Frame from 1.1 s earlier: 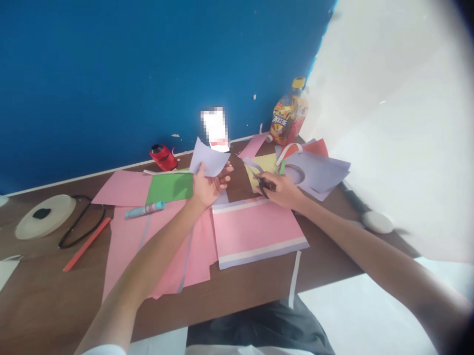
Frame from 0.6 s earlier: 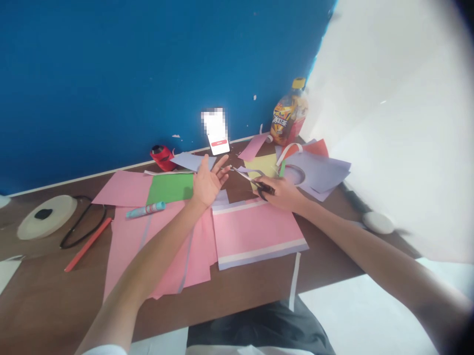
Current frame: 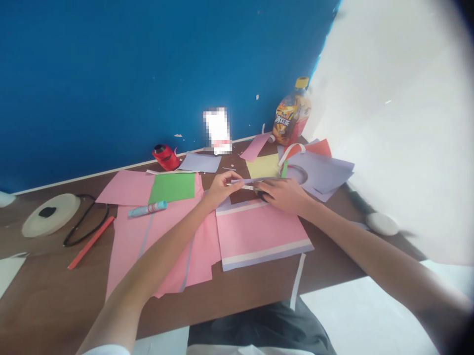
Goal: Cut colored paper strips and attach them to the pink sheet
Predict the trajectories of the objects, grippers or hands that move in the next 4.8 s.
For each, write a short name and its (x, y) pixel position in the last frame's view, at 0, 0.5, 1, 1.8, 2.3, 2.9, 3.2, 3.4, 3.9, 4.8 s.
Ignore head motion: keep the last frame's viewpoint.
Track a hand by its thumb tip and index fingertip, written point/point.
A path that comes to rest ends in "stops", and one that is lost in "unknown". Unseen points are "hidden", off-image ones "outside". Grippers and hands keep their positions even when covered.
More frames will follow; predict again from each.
black-handled scissors: (258, 188) (256, 186) (267, 174) (264, 179) (275, 163) (274, 170) (273, 170) (269, 169) stops
lavender paper strip: (247, 181) (240, 169) (245, 172) (241, 166) (242, 171) (245, 190) (247, 198) (246, 191) (250, 183) (252, 191)
pink sheet with lavender and white borders: (262, 232) (262, 232) (262, 232) (262, 232) (246, 216) (242, 221) (245, 224) stops
left hand: (244, 183)/(242, 182) (232, 171)/(231, 174) (236, 175)/(236, 175) (229, 172)/(231, 176) (228, 174)/(229, 178) (237, 188)/(236, 193) (238, 194)/(236, 199) (237, 186)/(238, 190) (240, 185)/(240, 184) (237, 195)/(237, 197)
right hand: (265, 191)/(256, 187) (269, 189)/(258, 185) (267, 180)/(264, 173) (262, 185)/(260, 178) (274, 175)/(280, 152) (281, 174)/(273, 168) (284, 177)/(275, 170) (277, 176)/(264, 169) (268, 179)/(266, 177) (268, 182)/(266, 174)

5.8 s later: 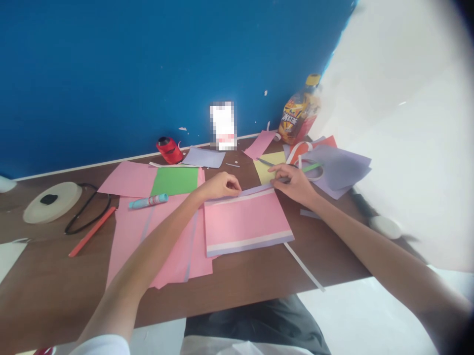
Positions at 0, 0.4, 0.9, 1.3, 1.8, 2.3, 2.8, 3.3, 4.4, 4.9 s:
pink sheet with lavender and white borders: (247, 221) (247, 221) (247, 221) (247, 221) (246, 220) (242, 218) (241, 219) (244, 223) (236, 225) (236, 226)
left hand: (239, 194)/(240, 195) (239, 195)/(239, 195) (242, 195)/(244, 191) (242, 193)/(249, 194) (240, 192)/(251, 194) (242, 192)/(251, 194) (242, 197)/(248, 196) (256, 193)/(253, 196) (244, 198)/(241, 201) (255, 202)/(242, 202)
right hand: (273, 181)/(270, 173) (273, 183)/(269, 175) (273, 182)/(270, 174) (273, 183)/(270, 177) (275, 185)/(271, 187) (277, 189)/(264, 192) (277, 190)/(266, 189) (276, 185)/(266, 183) (272, 183)/(266, 177) (285, 174)/(281, 168)

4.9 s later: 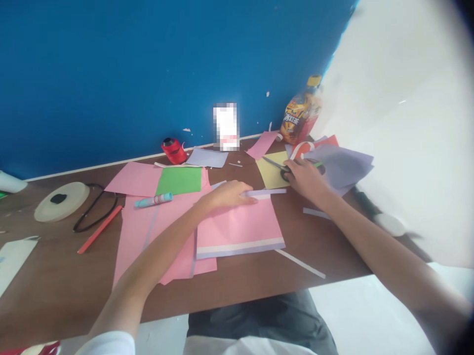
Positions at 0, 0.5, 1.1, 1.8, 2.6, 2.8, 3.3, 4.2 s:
black-handled scissors: (283, 168) (286, 158) (274, 176) (274, 179) (269, 181) stops
lavender paper strip: (265, 192) (255, 178) (243, 163) (241, 161) (246, 168) (246, 168) (246, 169) (240, 176)
pink sheet with lavender and white borders: (239, 224) (240, 219) (240, 213) (241, 211) (241, 217) stops
right hand: (288, 173)/(284, 168) (296, 171)/(287, 154) (276, 178)/(269, 172) (273, 186)/(267, 181) (270, 187)/(262, 183) stops

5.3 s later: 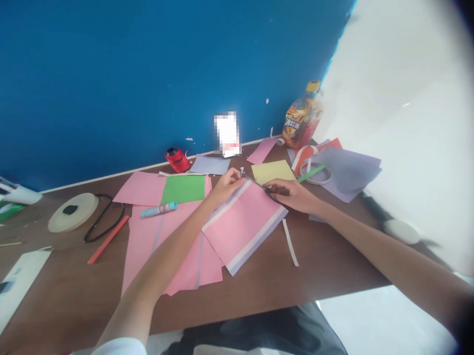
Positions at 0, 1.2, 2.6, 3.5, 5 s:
black-handled scissors: (271, 188) (275, 191) (285, 169) (306, 154) (277, 176)
lavender paper strip: (243, 182) (246, 183) (232, 160) (231, 160) hidden
pink sheet with lavender and white borders: (244, 224) (246, 223) (248, 192) (247, 190) (273, 210)
left hand: (246, 179)/(238, 181) (235, 172)/(226, 155) (234, 170)/(234, 174) (232, 170)/(234, 172) (253, 203)/(249, 200)
right hand: (271, 195)/(264, 189) (274, 201)/(268, 188) (281, 177)/(286, 160) (298, 166)/(312, 148) (276, 185)/(273, 172)

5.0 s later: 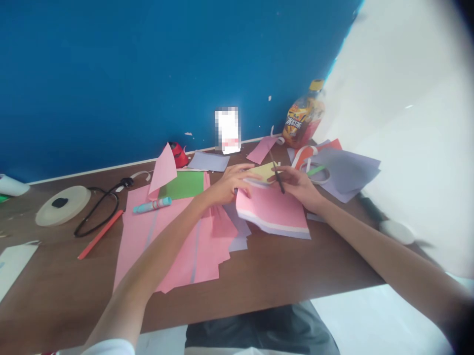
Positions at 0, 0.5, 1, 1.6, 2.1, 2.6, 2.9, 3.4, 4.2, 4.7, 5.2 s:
black-handled scissors: (277, 175) (283, 168) (273, 176) (278, 182) (300, 157) (308, 157) (302, 161) (300, 162) (309, 156) (320, 152) (287, 170)
pink sheet with lavender and white borders: (273, 208) (247, 208) (249, 206) (255, 197) (268, 179) (276, 170) (270, 176) (269, 177) (274, 171) (278, 171) (257, 177)
left hand: (253, 200)/(249, 197) (236, 185)/(236, 178) (242, 184)/(232, 181) (238, 172)/(239, 169) (236, 172)/(236, 170) (238, 176)/(234, 171) (236, 176)/(238, 171) (236, 176)/(235, 177) (264, 204)/(251, 204) (242, 172)/(239, 171) (236, 169)/(217, 154)
right hand: (276, 183)/(273, 170) (280, 178)/(281, 164) (276, 188)/(271, 175) (274, 192)/(275, 178) (292, 169)/(299, 158) (298, 166)/(307, 154) (294, 170)/(301, 158) (290, 172)/(297, 159) (298, 167)/(307, 154) (304, 162)/(312, 156) (279, 181)/(284, 168)

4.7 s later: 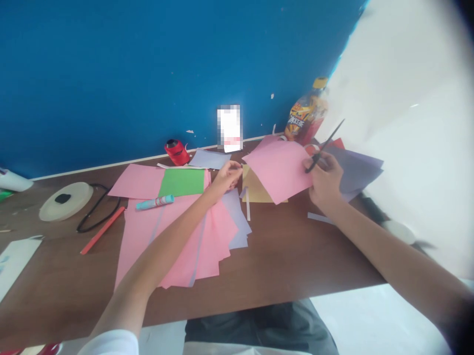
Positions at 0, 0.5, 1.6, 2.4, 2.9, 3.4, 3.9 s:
black-handled scissors: (321, 151) (288, 169) (284, 171) (281, 177) stops
pink sheet with lavender and white borders: (279, 170) (258, 175) (253, 174) (248, 169) stops
left hand: (243, 171)/(240, 170) (237, 168)/(218, 152) (241, 176)/(239, 167) (238, 171)/(236, 162) (238, 171)/(237, 164) (238, 171)/(236, 165) (238, 171)/(234, 159)
right hand: (305, 161)/(314, 155) (280, 180)/(285, 167) (278, 181)/(278, 171) (277, 180)/(274, 174) stops

